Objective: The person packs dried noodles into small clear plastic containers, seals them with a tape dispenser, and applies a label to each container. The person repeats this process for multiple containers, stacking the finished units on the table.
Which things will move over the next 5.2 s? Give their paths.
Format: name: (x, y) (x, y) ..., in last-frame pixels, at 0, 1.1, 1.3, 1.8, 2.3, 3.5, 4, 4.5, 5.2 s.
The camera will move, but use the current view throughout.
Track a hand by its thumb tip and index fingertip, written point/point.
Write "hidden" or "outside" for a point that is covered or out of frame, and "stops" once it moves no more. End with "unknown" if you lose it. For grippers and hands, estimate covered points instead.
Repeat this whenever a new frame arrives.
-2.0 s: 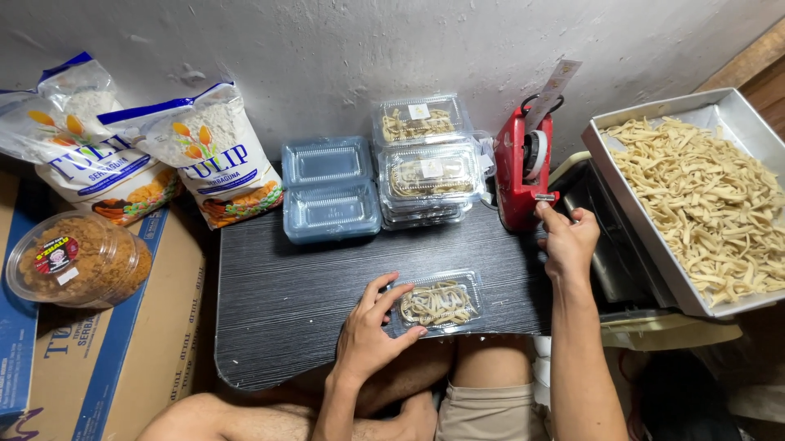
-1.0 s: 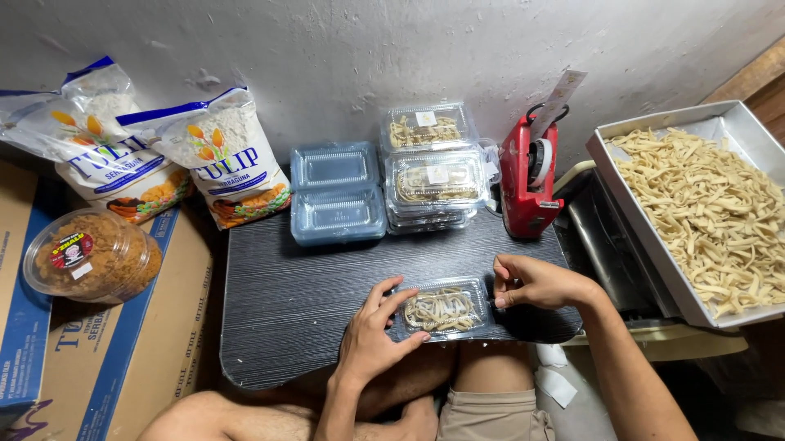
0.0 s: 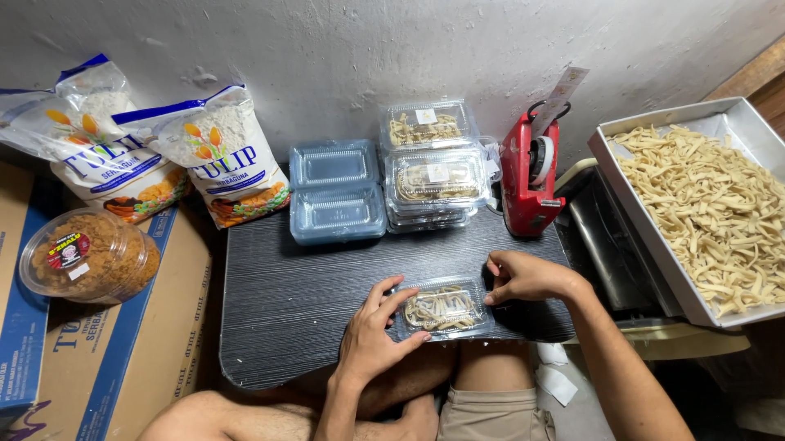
right hand: (486, 303)/(502, 278) (482, 300)/(487, 313) (482, 300)/(481, 309) (485, 292)/(482, 305) (548, 200)/(544, 204) (551, 206)/(547, 220) (547, 214)/(544, 220) (545, 212)/(540, 215) (542, 212)/(539, 216)

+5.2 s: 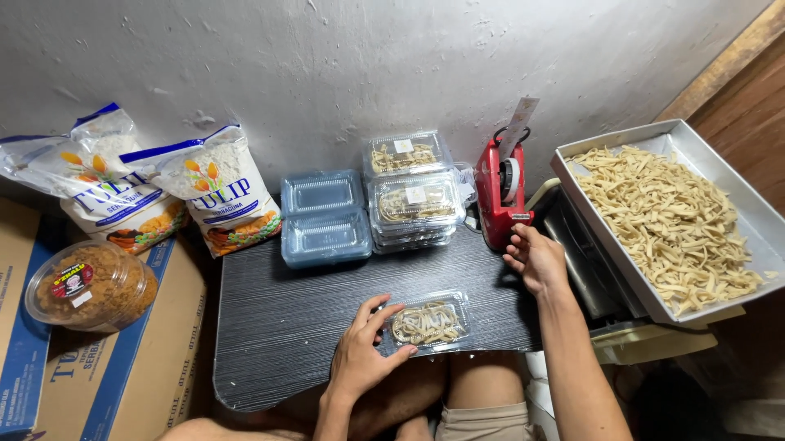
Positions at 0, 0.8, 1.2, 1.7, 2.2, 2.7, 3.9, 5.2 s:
right hand: (517, 226)/(515, 230) (451, 341)/(465, 329) (443, 339)/(472, 334) (440, 336)/(468, 333) (435, 331)/(465, 335) (441, 343)/(435, 346) (446, 335)/(438, 349) (522, 214)/(523, 217)

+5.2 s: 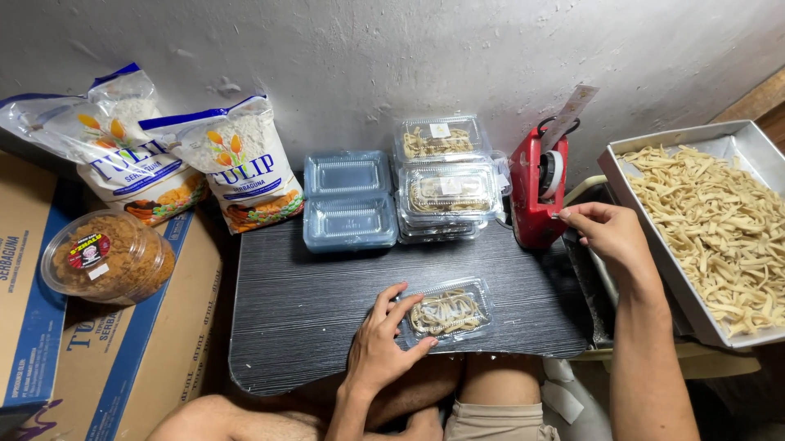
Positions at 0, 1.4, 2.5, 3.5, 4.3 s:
left hand: (434, 342)/(421, 297) (435, 343)/(422, 298) (435, 343)/(421, 295) (408, 321)/(404, 325) (402, 322)/(404, 325)
right hand: (562, 213)/(562, 217) (565, 227)/(559, 229) (537, 258)/(525, 254) (430, 345)/(410, 319) (507, 293)/(510, 277)

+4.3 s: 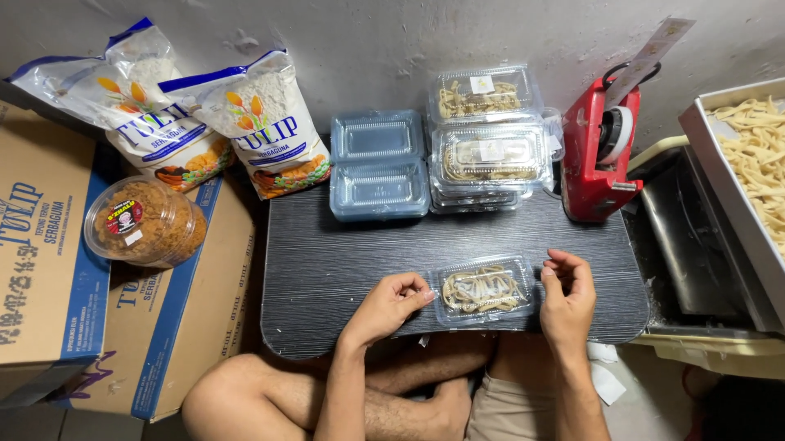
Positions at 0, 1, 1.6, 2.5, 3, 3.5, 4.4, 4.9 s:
left hand: (430, 296)/(431, 299) (436, 295)/(427, 300) (435, 291)/(421, 299) (436, 290)/(439, 292) (433, 286)/(438, 292) stops
right hand: (547, 270)/(552, 253) (530, 266)/(539, 252) (524, 265)/(537, 253) (523, 265)/(536, 254) (523, 265)/(535, 253) (658, 185)/(648, 169) (624, 179)/(625, 195) (630, 184)/(621, 198)

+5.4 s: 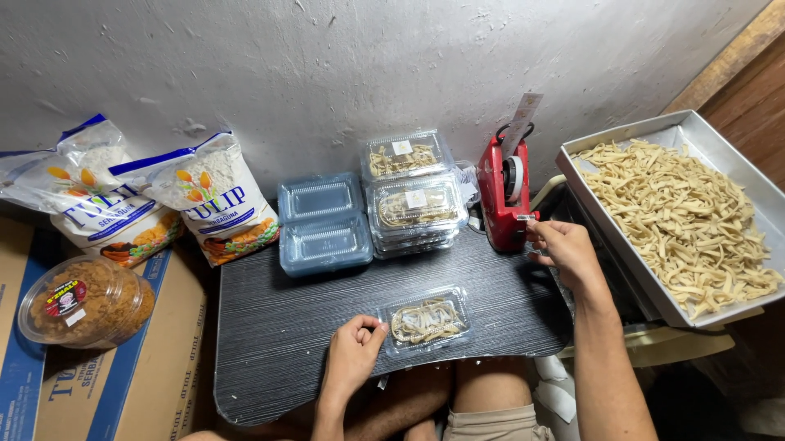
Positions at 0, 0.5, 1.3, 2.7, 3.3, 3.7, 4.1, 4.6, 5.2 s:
small white paper label: hidden hidden hidden hidden (488, 265) (453, 307) (448, 319) (438, 321) (432, 323)
left hand: (386, 326)/(385, 336) (379, 323)/(376, 328) (505, 247)/(497, 243) (461, 203)/(471, 225) (489, 269)/(483, 269) (454, 304)/(449, 303) (442, 310)/(447, 308) (436, 317)/(434, 296) (428, 319)/(429, 300)
right hand: (529, 221)/(525, 232) (526, 224)/(521, 233) (522, 228)/(520, 237) (521, 246)/(514, 249) (529, 252)/(528, 254) (521, 271)/(517, 276) (470, 335)/(476, 293) (453, 336)/(467, 302) (448, 338)/(465, 306)

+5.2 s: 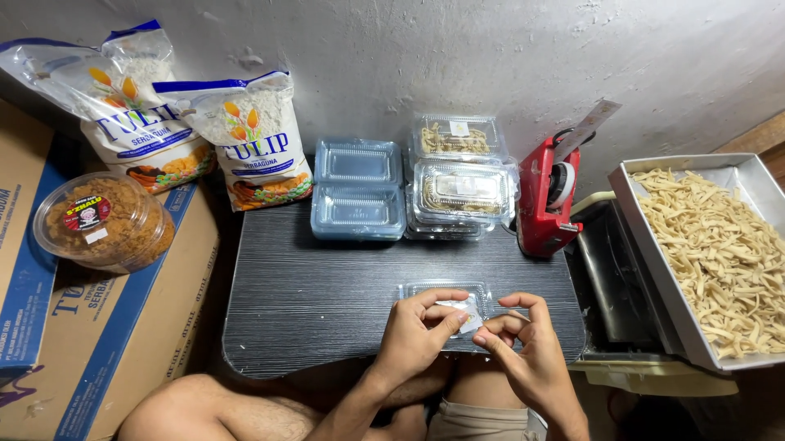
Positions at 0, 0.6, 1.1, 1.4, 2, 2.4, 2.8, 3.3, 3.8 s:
small white paper label: (470, 320) (468, 321) (460, 316) (460, 311) (448, 306) (439, 305) stops
left hand: (467, 315)/(469, 296) (468, 318)/(467, 296) (469, 321)/(454, 304) (469, 317)/(452, 304) (461, 314)/(444, 299) (430, 297)/(423, 286) (432, 327)/(434, 298) (437, 340)/(436, 314) (438, 339)/(437, 315)
right hand: (478, 337)/(501, 308) (478, 332)/(503, 309) (473, 329)/(494, 312) (475, 314)/(477, 316) (464, 306)/(466, 313) (472, 297)/(475, 302) (457, 295)/(463, 299) stops

